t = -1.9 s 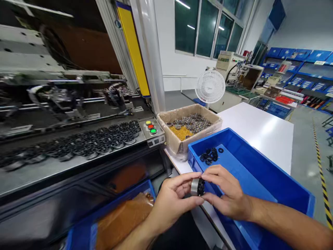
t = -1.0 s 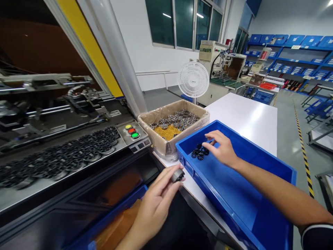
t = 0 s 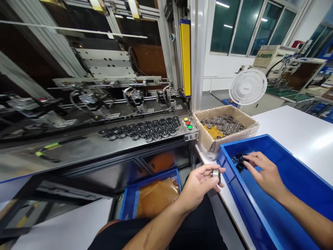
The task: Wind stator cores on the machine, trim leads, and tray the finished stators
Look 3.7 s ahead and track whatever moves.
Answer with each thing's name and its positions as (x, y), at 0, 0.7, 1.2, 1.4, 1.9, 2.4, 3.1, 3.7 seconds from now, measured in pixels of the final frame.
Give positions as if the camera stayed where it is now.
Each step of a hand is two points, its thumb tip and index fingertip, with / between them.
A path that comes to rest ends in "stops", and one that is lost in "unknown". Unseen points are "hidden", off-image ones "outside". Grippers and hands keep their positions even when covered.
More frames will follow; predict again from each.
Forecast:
steel stator core with black insulator: (216, 176) (234, 195) (232, 196) (232, 196) (234, 199) (234, 200) (234, 197) (235, 201)
black plastic insulator cap: (243, 161) (241, 198) (239, 198) (239, 198) (241, 202) (241, 203) (240, 201) (239, 205)
left hand: (221, 180)/(221, 169) (245, 215)/(239, 186) (243, 216)/(237, 187) (244, 218)/(239, 186) (246, 224)/(241, 189) (244, 226)/(241, 191) (244, 221)/(240, 188) (233, 211)/(238, 187)
right hand: (245, 163)/(241, 159) (248, 197)/(241, 189) (245, 208)/(240, 189) (246, 208)/(241, 191) (244, 214)/(242, 195) (245, 219)/(241, 195) (243, 215)/(239, 194) (240, 207)/(233, 193)

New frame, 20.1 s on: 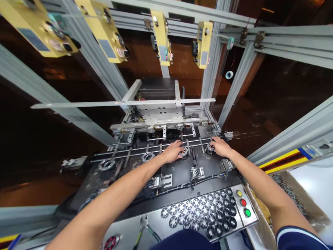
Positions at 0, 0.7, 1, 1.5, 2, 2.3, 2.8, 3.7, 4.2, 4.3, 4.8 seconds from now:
copper wire-wound stator: (183, 151) (183, 150) (176, 173) (166, 180) (158, 190) (144, 207) outside outside outside stops
copper wire-wound stator: (211, 147) (211, 147) (212, 147) (211, 147) (212, 147) (212, 145) (134, 243) outside stops
unwound black and steel stator core: hidden hidden hidden hidden hidden hidden hidden hidden hidden (160, 241) outside
left hand: (183, 157)/(185, 151) (184, 155)/(185, 154) (173, 177)/(165, 182) (163, 188)/(146, 190) (155, 197)/(135, 199) (144, 216)/(113, 224) outside unknown
right hand: (211, 149)/(210, 145) (210, 149)/(210, 146) (211, 149)/(210, 146) (211, 148)/(210, 146) (210, 147)/(210, 145) (210, 144)/(210, 142) (136, 249)/outside (171, 228)/(167, 236) (168, 235)/(161, 239) (156, 248)/(149, 249) outside

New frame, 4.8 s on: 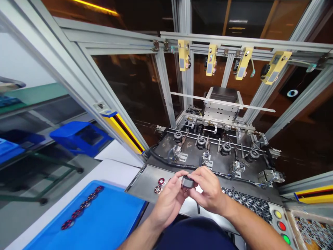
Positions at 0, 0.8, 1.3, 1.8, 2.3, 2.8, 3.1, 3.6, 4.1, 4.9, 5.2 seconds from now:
unwound black and steel stator core: (188, 183) (182, 179) (176, 178) (176, 134) stops
unwound black and steel stator core: hidden hidden hidden hidden hidden hidden hidden hidden (231, 204) (214, 208) (214, 208)
left hand: (180, 180)/(186, 173) (182, 183)/(184, 173) (172, 182)/(177, 173) (157, 181)/(150, 175) (159, 183)/(152, 176) (160, 183)/(153, 175) (160, 183)/(153, 176) (166, 187)/(157, 176) (214, 216)/(219, 210) (210, 212)/(209, 205) (208, 214)/(212, 203)
right hand: (191, 186)/(185, 179) (187, 177)/(181, 177) (177, 172)/(176, 180) (174, 136)/(174, 134) (174, 137)/(175, 135) (175, 137)/(176, 135) (181, 140)/(176, 136) (189, 138)/(182, 132) (237, 207)/(231, 194) (214, 213)/(209, 203) (217, 211)/(209, 206)

